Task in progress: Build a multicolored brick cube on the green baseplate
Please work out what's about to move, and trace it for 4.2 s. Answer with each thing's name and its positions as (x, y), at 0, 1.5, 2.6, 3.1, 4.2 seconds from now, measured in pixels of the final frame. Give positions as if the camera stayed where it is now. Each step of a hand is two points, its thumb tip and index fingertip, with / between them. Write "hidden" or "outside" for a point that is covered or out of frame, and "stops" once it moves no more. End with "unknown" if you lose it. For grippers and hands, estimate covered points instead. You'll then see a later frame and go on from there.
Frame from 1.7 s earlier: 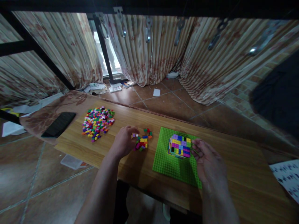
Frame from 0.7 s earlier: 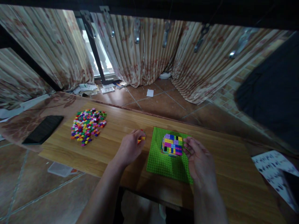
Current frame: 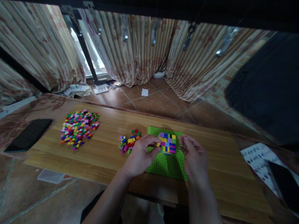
left hand: (159, 148)/(163, 145) (167, 147)/(172, 139) (165, 147)/(171, 143) (165, 147)/(171, 145) (153, 139)/(157, 134)
right hand: (184, 137)/(184, 137) (175, 144)/(175, 144) (174, 144)/(176, 143) (173, 144)/(176, 142) (185, 138)/(184, 142)

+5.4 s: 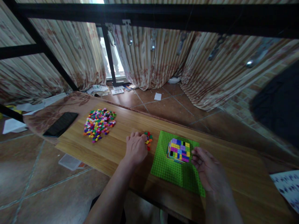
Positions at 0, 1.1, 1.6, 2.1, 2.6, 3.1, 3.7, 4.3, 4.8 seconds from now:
yellow square brick: hidden (178, 147) (181, 150) (185, 152) (187, 153) stops
left hand: (145, 145)/(147, 142) (180, 147)/(182, 143) (181, 148)/(184, 144) (170, 145)/(168, 140) (176, 149)/(173, 140) (182, 149)/(172, 137) (183, 148)/(175, 137) (183, 149)/(175, 138) (172, 141)/(168, 137)
right hand: (196, 148)/(196, 150) (182, 156)/(184, 148) (183, 154)/(182, 148) (187, 155)/(184, 149) (186, 155)/(185, 150) (187, 154)/(186, 148) (193, 150)/(190, 149) (187, 148)/(189, 147) (201, 148)/(198, 152)

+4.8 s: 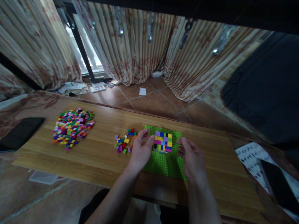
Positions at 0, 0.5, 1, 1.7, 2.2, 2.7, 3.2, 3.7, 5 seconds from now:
left hand: (154, 136)/(151, 132) (117, 126)/(115, 123) (113, 140)/(114, 142) (113, 151)/(117, 152) (110, 148)/(115, 149) (113, 147)/(117, 149) (114, 148)/(119, 149) (113, 145)/(117, 147) (114, 140)/(118, 141)
right hand: (181, 138)/(179, 142) (172, 147)/(172, 145) (131, 157)/(130, 154) (122, 154)/(119, 150) (128, 147)/(125, 145) (125, 145)/(124, 145) (121, 150)/(117, 146) (126, 144)/(125, 144) (126, 148)/(127, 144)

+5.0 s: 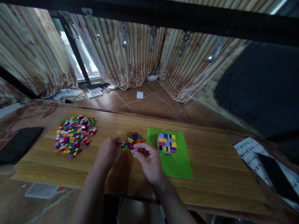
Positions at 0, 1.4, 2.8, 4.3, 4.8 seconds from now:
red square brick: hidden hidden (150, 146) (169, 143) (168, 143)
left hand: (119, 145)/(122, 145) (129, 151)/(130, 149) (154, 147)/(153, 142) (166, 147)/(169, 143) (166, 148)/(169, 143)
right hand: (133, 152)/(133, 147) (143, 149)/(139, 141) (152, 147)/(148, 144) (172, 140)/(173, 136) (171, 141)/(172, 136)

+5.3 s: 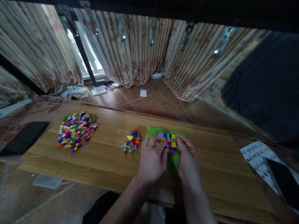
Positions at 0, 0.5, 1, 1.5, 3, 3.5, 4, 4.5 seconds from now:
left hand: (166, 149)/(168, 144) (166, 150)/(168, 144) (166, 151)/(168, 143) (165, 152)/(168, 143) (136, 133)/(138, 135) (135, 137)/(137, 140) (135, 135)/(136, 136) (160, 142)/(158, 138)
right hand: (178, 139)/(177, 137) (172, 140)/(175, 136) (172, 140)/(174, 136) (172, 138)/(173, 136) (189, 139)/(185, 138) (185, 139)/(183, 138) (183, 139)/(182, 138) (164, 149)/(163, 142)

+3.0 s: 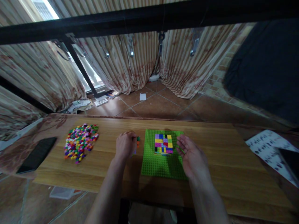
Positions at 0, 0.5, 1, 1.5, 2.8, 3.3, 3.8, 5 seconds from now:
small red brick: hidden hidden hidden (151, 145) (164, 143) (165, 144) stops
left hand: (135, 138)/(137, 139) (134, 142)/(136, 144) (133, 140)/(135, 140) (153, 144)/(152, 141) (158, 143)/(158, 142) (159, 144)/(154, 136) (161, 143)/(156, 135) (140, 138)/(139, 134)
right hand: (185, 137)/(181, 137) (181, 138)/(180, 137) (179, 138)/(179, 137) (158, 151)/(155, 144) (165, 144)/(164, 144) (168, 146)/(165, 144) (170, 142)/(171, 139) (177, 138)/(177, 138)

